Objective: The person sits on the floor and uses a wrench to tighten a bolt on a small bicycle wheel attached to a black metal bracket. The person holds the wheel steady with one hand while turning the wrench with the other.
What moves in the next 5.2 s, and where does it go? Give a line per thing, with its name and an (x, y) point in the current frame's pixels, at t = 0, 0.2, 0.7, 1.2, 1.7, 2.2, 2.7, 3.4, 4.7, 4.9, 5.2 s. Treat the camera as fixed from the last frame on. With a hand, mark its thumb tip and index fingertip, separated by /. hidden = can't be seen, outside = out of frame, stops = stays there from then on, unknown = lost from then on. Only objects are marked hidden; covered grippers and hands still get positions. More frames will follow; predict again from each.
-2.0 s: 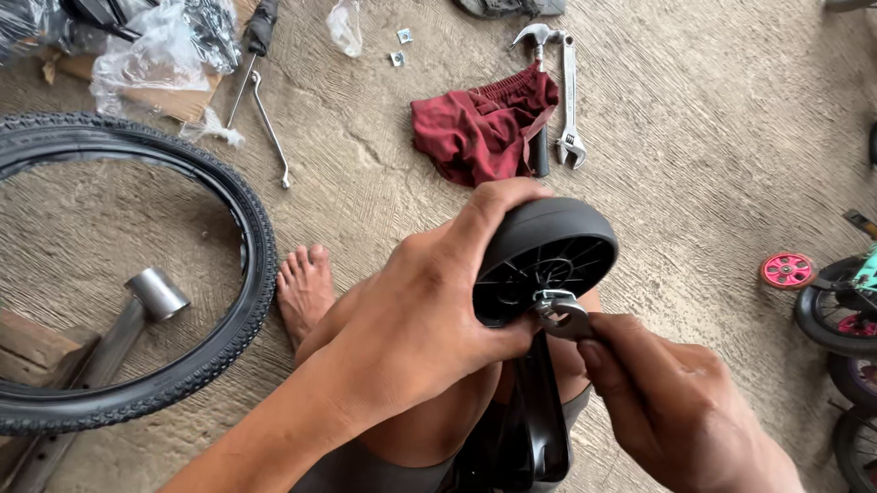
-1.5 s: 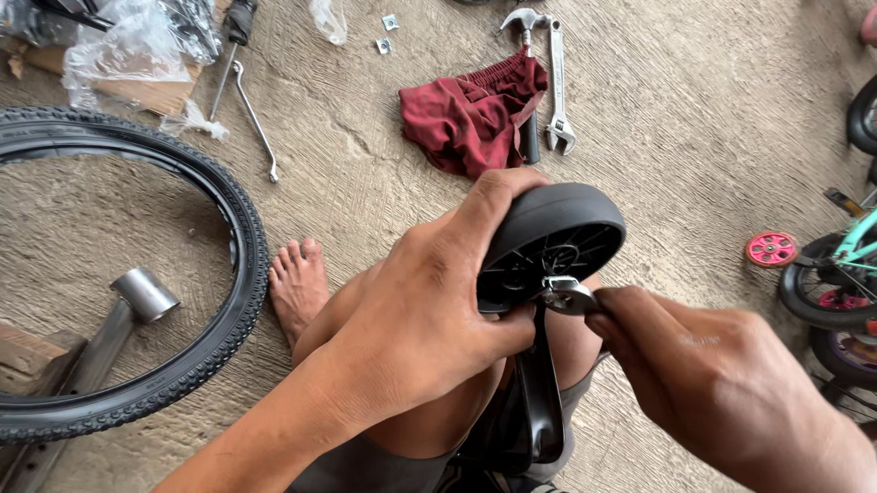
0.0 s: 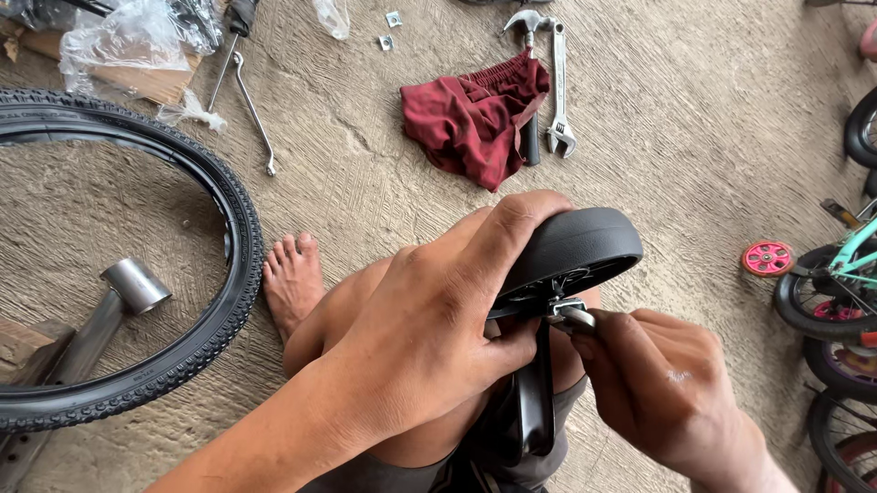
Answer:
black training wheel with metal bracket: (565, 263) (566, 266) (568, 264) (570, 263) (575, 267) (582, 269) (582, 274) (584, 274) (588, 280) (583, 273) (580, 279)
silver open-end wrench: (600, 333) (607, 326) (610, 341) (598, 360) (616, 339) (620, 345) (626, 377) (613, 367) (610, 347) (697, 375) (640, 414)
left hand: (556, 319)/(565, 203) (553, 325)/(561, 208) (572, 337)/(565, 208) (561, 338)/(565, 205) (577, 338)/(566, 204) (585, 349)/(571, 201) (576, 344)/(572, 205) (566, 358)/(568, 214) (573, 357)/(569, 219) (580, 336)/(570, 207) (560, 359)/(562, 220)
right hand: (583, 340)/(593, 335) (603, 347)/(603, 335) (613, 370)/(598, 349) (581, 347)/(589, 354) (601, 352)/(623, 358) (639, 394)/(638, 367) (642, 398)/(651, 355) (598, 363)/(605, 371) (652, 381)/(655, 354) (614, 370)/(638, 339) (565, 343)/(611, 334)

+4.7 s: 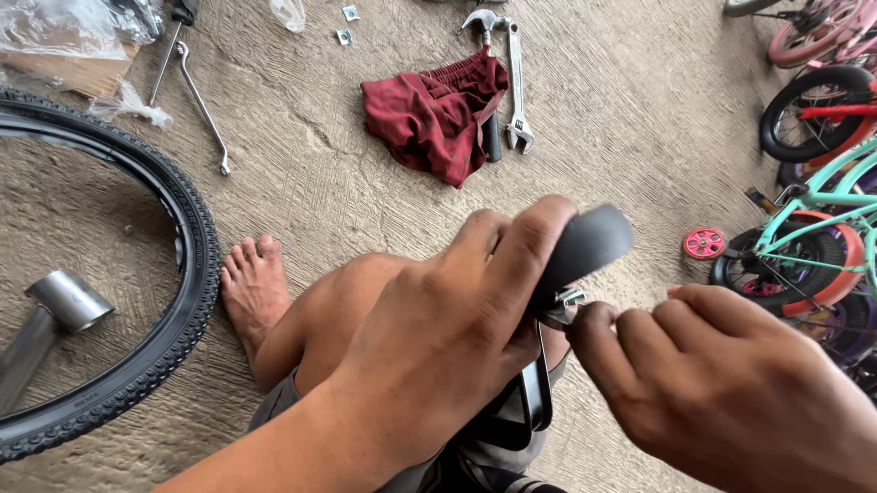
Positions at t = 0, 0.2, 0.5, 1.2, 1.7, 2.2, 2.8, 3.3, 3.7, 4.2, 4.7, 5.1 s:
silver open-end wrench: (589, 326) (680, 341) (628, 385) (616, 380) (609, 391) (602, 386) (581, 376) (578, 359) (575, 351) (637, 404) (612, 397) (625, 393)
left hand: (565, 333)/(560, 196) (572, 312)/(560, 184) (554, 336)/(555, 197) (544, 331)/(551, 200) (543, 336)/(557, 200) (543, 330)/(552, 203) (534, 353)/(559, 212) (532, 346)/(559, 216) (546, 341)/(557, 213) (548, 336)/(553, 210) (541, 344)/(555, 206) (541, 337)/(556, 204)
right hand: (630, 354)/(631, 329) (602, 345)/(624, 312) (551, 324)/(596, 310) (543, 327)/(588, 311) (538, 327)/(590, 315) (543, 326)/(590, 316) (576, 380)/(556, 366) (567, 366)/(552, 342) (573, 347)/(579, 320) (548, 339)/(599, 321) (549, 325)/(583, 311) (545, 335)/(602, 316)

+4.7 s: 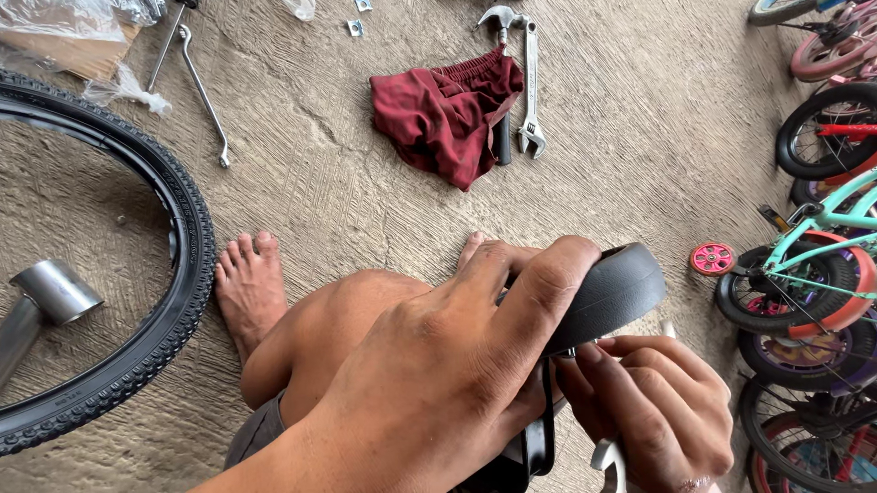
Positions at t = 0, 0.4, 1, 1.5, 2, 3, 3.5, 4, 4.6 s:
black training wheel with metal bracket: (603, 299) (607, 304) (608, 308) (605, 311) (602, 314) (602, 320) (602, 319) (605, 323) (615, 318)
silver offset ring wrench: hidden hidden hidden hidden hidden hidden (541, 282) (522, 281) (500, 281)
left hand: (550, 385)/(576, 237) (551, 378)/(579, 237) (555, 393)/(589, 246) (548, 393)/(588, 246) (553, 398)/(583, 245) (551, 382)/(586, 257) (553, 362)/(582, 258) (565, 355)/(576, 264) (584, 338)/(589, 253)
right hand: (557, 357)/(597, 348) (553, 367)/(617, 355) (555, 367)/(605, 363) (556, 366)/(618, 358) (548, 368)/(593, 358) (544, 377)/(599, 359) (549, 377)/(591, 367) (545, 392)/(594, 369) (546, 393)/(570, 364)

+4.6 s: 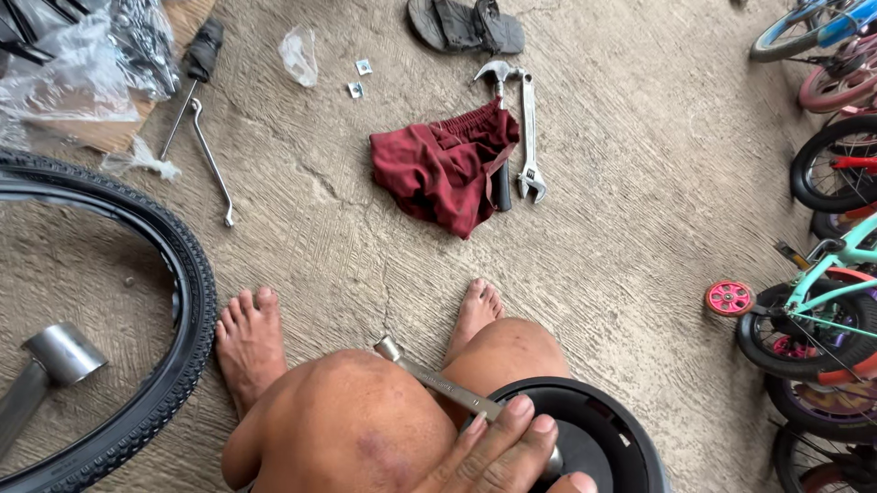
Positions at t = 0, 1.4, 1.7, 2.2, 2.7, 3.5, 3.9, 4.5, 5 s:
black training wheel with metal bracket: (582, 445) (572, 465) (593, 481) outside outside outside outside stops
silver offset ring wrench: (463, 396) (475, 430) hidden hidden hidden hidden hidden hidden hidden
left hand: (554, 460)/(551, 374) outside/(575, 461) outside/(562, 433) outside/(555, 455) outside/(536, 448) outside/(545, 453) outside/(555, 462) outside/(564, 476) outside/(564, 473)
right hand: (539, 481)/(561, 453) outside outside outside outside outside outside outside outside

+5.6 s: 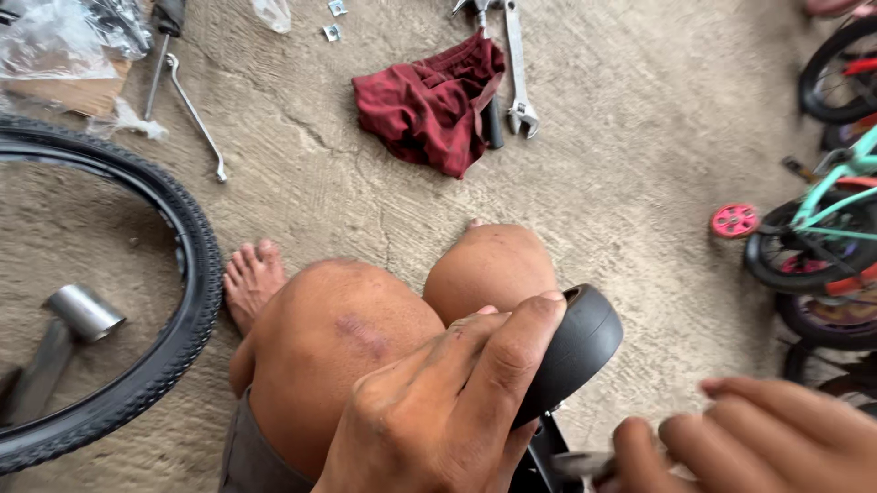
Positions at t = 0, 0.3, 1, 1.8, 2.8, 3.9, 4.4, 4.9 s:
silver open-end wrench: (617, 466) (584, 407) (576, 401) (582, 413) hidden hidden hidden (623, 418)
left hand: (534, 379)/(539, 286) (528, 394)/(537, 287) (532, 392)/(531, 285) (537, 396)/(534, 288) (540, 388)/(539, 304) (534, 389)/(543, 303) (549, 389)/(545, 304) (538, 388)/(542, 309)
right hand: (605, 443)/(611, 416) (589, 416)/(594, 401) (572, 423)/(582, 401) (574, 430)/(601, 421) (574, 402)/(588, 391) (577, 411)/(589, 392) (565, 408)/(582, 410) (625, 415)/(632, 390)

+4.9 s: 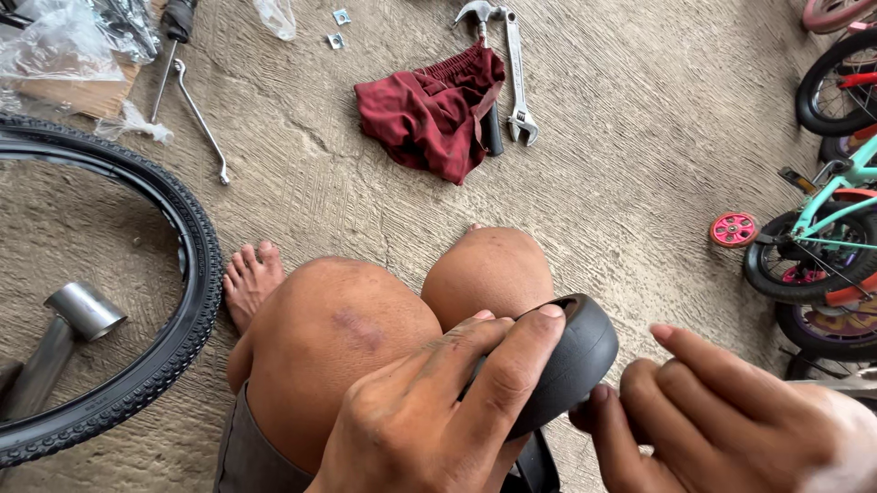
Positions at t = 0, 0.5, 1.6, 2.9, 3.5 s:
silver open-end wrench: (617, 418) (634, 376) (638, 364) (612, 354) (629, 351)
left hand: (531, 385)/(534, 303) (540, 393)/(536, 295) (530, 393)/(538, 291) (523, 406)/(533, 298) (518, 402)/(527, 297)
right hand: (619, 415)/(626, 389) (537, 419)/(584, 403) (534, 406)/(580, 393) (518, 424)/(531, 412) (528, 413)/(546, 409)

